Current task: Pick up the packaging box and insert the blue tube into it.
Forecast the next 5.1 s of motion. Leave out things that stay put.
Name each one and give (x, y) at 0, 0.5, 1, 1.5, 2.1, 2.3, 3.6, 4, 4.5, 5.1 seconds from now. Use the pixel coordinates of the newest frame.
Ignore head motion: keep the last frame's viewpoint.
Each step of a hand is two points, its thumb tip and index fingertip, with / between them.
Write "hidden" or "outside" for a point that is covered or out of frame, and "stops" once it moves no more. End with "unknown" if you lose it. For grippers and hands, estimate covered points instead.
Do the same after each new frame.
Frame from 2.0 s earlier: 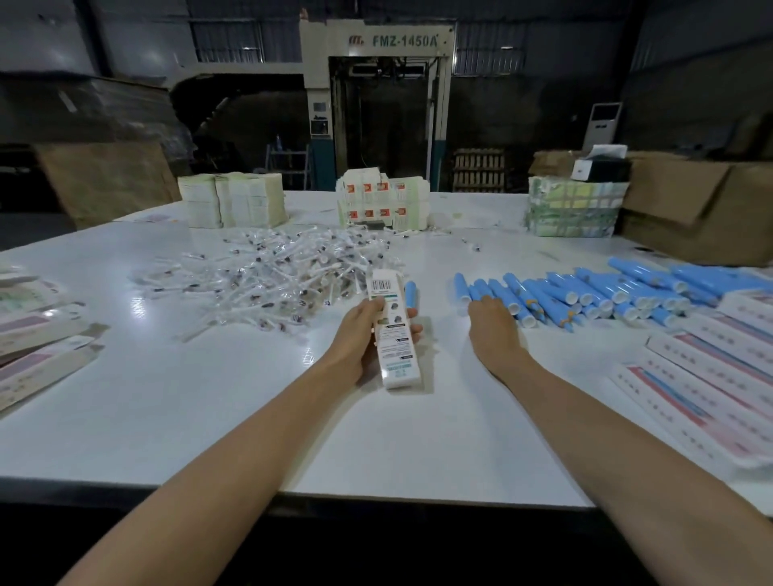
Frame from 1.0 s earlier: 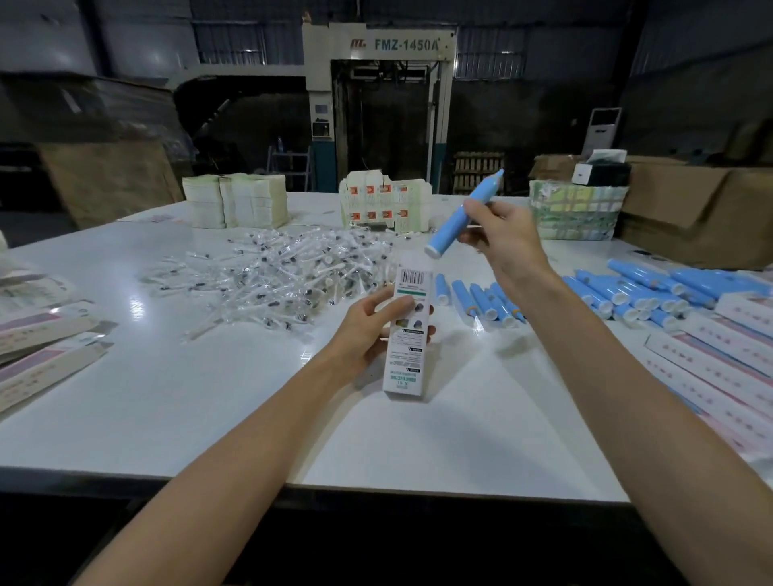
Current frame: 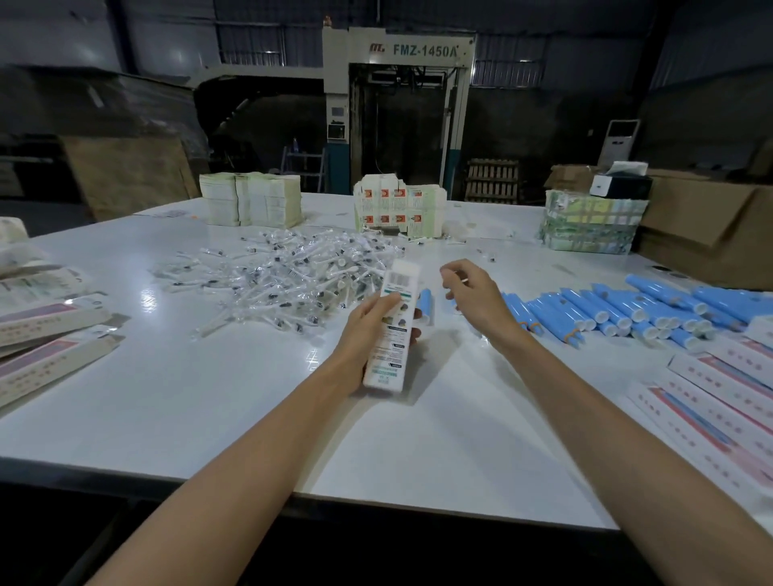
white printed packaging box: (393, 329) (350, 317) (403, 327) (418, 337) (416, 333) (421, 338) (428, 370) (429, 370) (433, 379) (427, 376)
white brush head in clear wrapper: hidden hidden (441, 274) (438, 248) hidden hidden hidden hidden hidden hidden
left hand: (398, 297)/(403, 299) (342, 291)/(349, 290) (405, 303)/(402, 292) (427, 309)/(425, 296) (428, 305)/(425, 291) (430, 308)/(413, 285) (444, 326)/(442, 299) (447, 329)/(434, 298) (455, 343)/(435, 300) (450, 338)/(439, 297)
right hand: (447, 272)/(440, 274) (390, 309)/(374, 296) (437, 266)/(449, 243) (437, 237)/(448, 222) (452, 273)/(454, 261) (433, 302)/(441, 276) (457, 298)/(452, 298) (459, 290)/(452, 298) (457, 301)/(454, 304) (455, 304)/(445, 307)

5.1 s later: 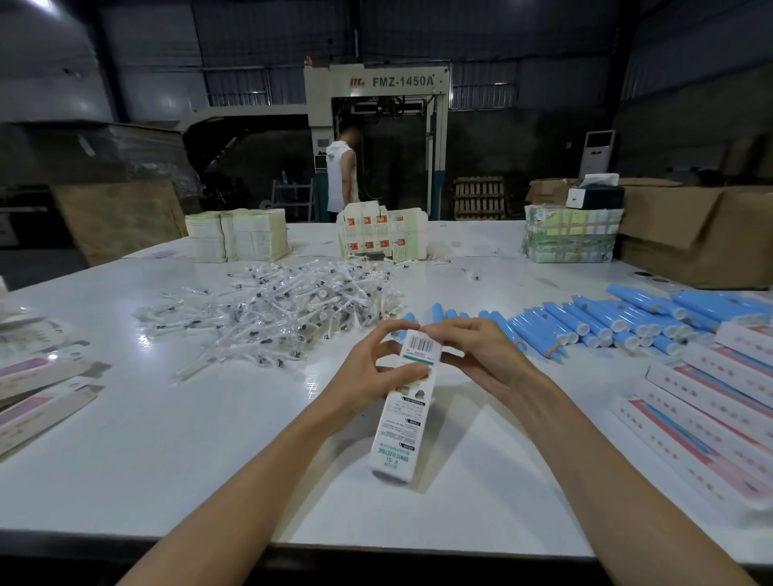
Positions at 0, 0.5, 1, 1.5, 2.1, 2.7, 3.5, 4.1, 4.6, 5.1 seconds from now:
white printed packaging box: (405, 405) (400, 390) (409, 376) (447, 368) outside outside hidden hidden hidden hidden
white printed packaging box: hidden hidden hidden hidden hidden hidden hidden (18, 428) (169, 374) (372, 344)
left hand: (424, 365)/(413, 324) (414, 350)/(398, 320) (408, 340)/(387, 316) (413, 346)/(399, 314) (408, 372)/(415, 346) (405, 378)/(419, 355) (380, 356)/(385, 356) (72, 406)/(8, 397) (201, 336)/(171, 366) (372, 317)/(381, 330)
right hand: (428, 330)/(419, 334) (414, 332)/(409, 322) (419, 321)/(404, 326) (434, 331)/(430, 332) (748, 309)/outside (770, 325)/outside (400, 355)/(407, 365) (402, 356)/(412, 374) (413, 349)/(419, 367) (456, 347)/(455, 320)

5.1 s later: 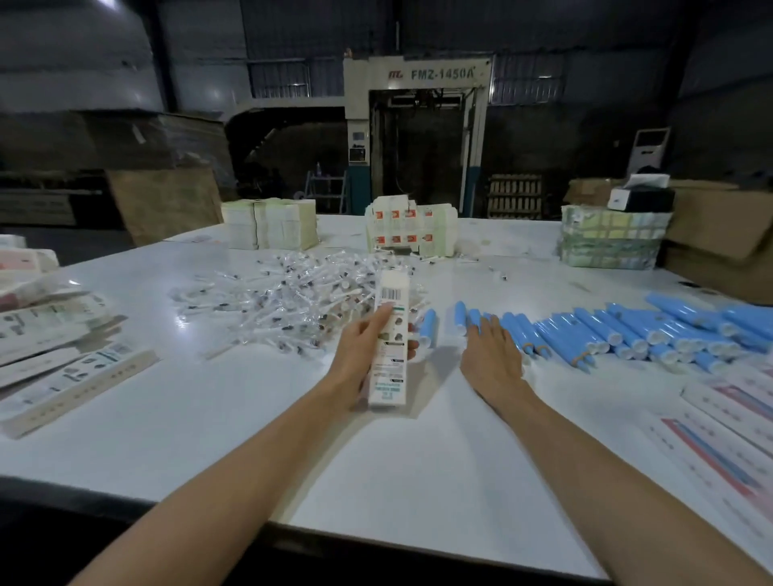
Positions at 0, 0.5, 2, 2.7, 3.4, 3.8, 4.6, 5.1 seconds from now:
white printed packaging box: (390, 338) (389, 354) (401, 364) (350, 340) (357, 338) (404, 353) stops
blue tube: hidden (487, 329) (446, 291) hidden hidden hidden hidden hidden
left hand: (392, 311)/(400, 325) (392, 320)/(402, 334) (413, 319)/(427, 331) (332, 306)/(359, 323) (346, 302)/(370, 316) (405, 324)/(408, 319) (411, 328)/(418, 324) (414, 324)/(392, 278)
right hand: (476, 348)/(477, 320) (493, 368)/(484, 352) (448, 279)/(443, 272) (421, 323)/(405, 306) (412, 335)/(405, 336) (469, 234)/(470, 230) (413, 286)/(412, 296) (424, 316)/(429, 288)

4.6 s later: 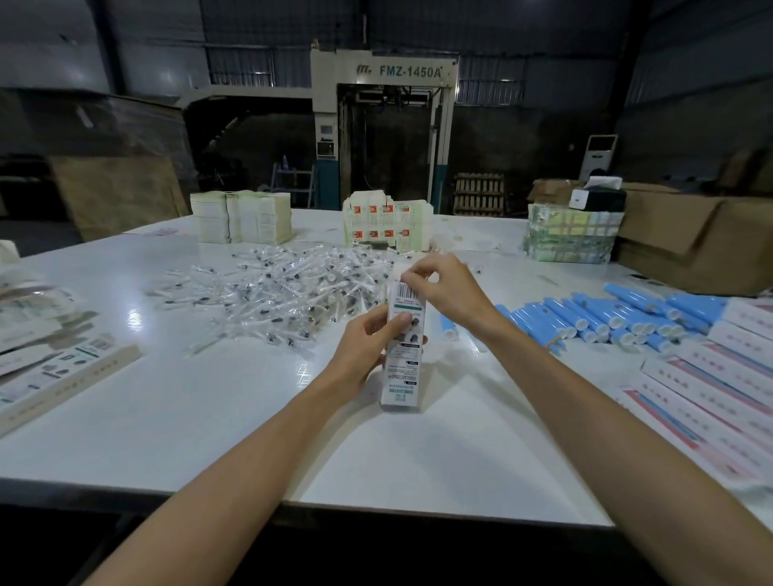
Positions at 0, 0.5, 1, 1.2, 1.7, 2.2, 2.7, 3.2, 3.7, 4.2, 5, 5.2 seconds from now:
white printed packaging box: (403, 343) (406, 339) (413, 360) (416, 363) (413, 370) (415, 372) (411, 370) (408, 371) (418, 360) (430, 349) outside outside
left hand: (406, 316)/(410, 312) (410, 312)/(387, 269) (416, 327)/(407, 295) (421, 330)/(415, 296) (423, 332)/(418, 301) (427, 339)/(413, 296) (425, 337)/(419, 295) (420, 335)/(412, 304) (416, 327)/(401, 302) (411, 327)/(389, 299) (416, 363)/(432, 365) (417, 366)/(432, 372)
right hand: (407, 276)/(406, 285) (418, 304)/(422, 278) (424, 311)/(418, 304) (447, 293)/(443, 295) (442, 298)/(430, 302) (433, 302)/(432, 306) (438, 308)/(425, 306) (429, 313)/(418, 305) (433, 301)/(425, 298) (423, 314)/(404, 323) outside outside

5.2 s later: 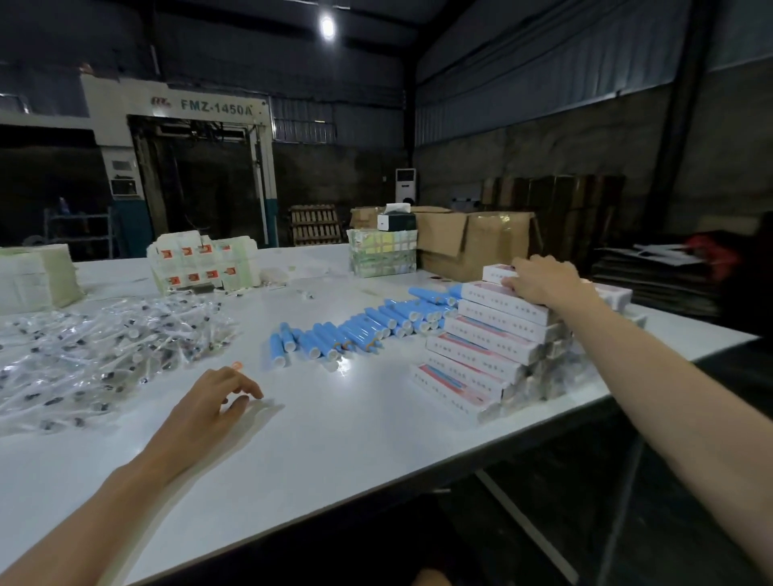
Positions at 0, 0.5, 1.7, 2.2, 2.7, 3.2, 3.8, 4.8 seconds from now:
white printed packaging box: (556, 285) (533, 281) hidden hidden hidden hidden hidden hidden
white printed packaging box: hidden hidden outside outside (182, 366) (175, 376) (169, 376) (166, 383)
blue tube: hidden hidden hidden (278, 346) (273, 341) (276, 348) (282, 326) (252, 303)
left hand: (242, 400)/(259, 400) (247, 391)/(253, 393) outside outside (198, 354)/(201, 352) (206, 361)/(210, 360) (214, 361)/(217, 358) (232, 363)/(237, 359)
right hand: (505, 279)/(518, 275) (399, 257)/(410, 273) (237, 383)/(253, 399) (238, 381)/(252, 397) (273, 361)/(269, 352) (295, 364)/(288, 352) (283, 327)/(295, 346) (243, 292)/(252, 279)

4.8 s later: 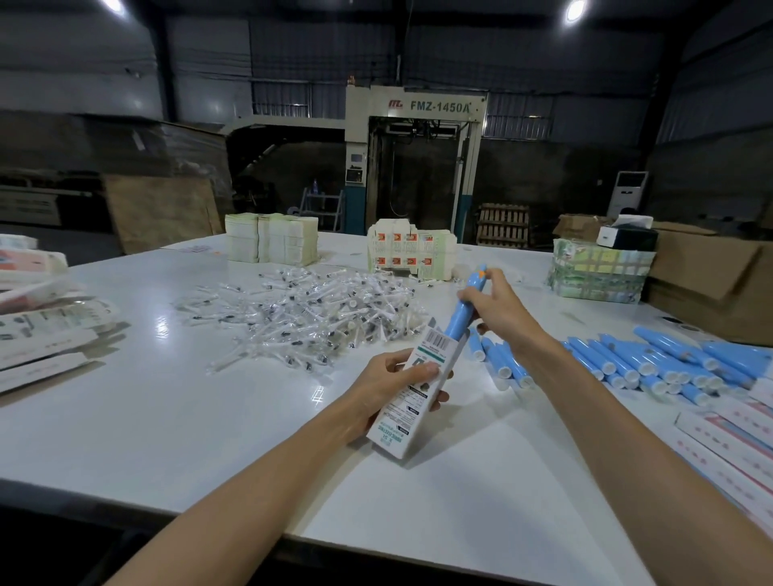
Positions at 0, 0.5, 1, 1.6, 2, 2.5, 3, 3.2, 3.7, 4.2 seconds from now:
white printed packaging box: (417, 390) (402, 380) (391, 364) (393, 363) (398, 368) (403, 371) stops
white brush head in clear wrapper: hidden hidden hidden hidden (467, 296) (415, 290) (424, 285) (414, 292) (435, 292) hidden
left hand: (439, 365)/(440, 360) (419, 350)/(421, 351) (397, 347)/(418, 349) (405, 344)/(416, 346) (413, 350)/(409, 338) (422, 355)/(420, 343) (424, 355)/(420, 343) (426, 356)/(420, 341) (426, 355)/(419, 338) (423, 355)/(403, 320)
right hand: (459, 293)/(470, 281) (454, 319)/(446, 316) unknown

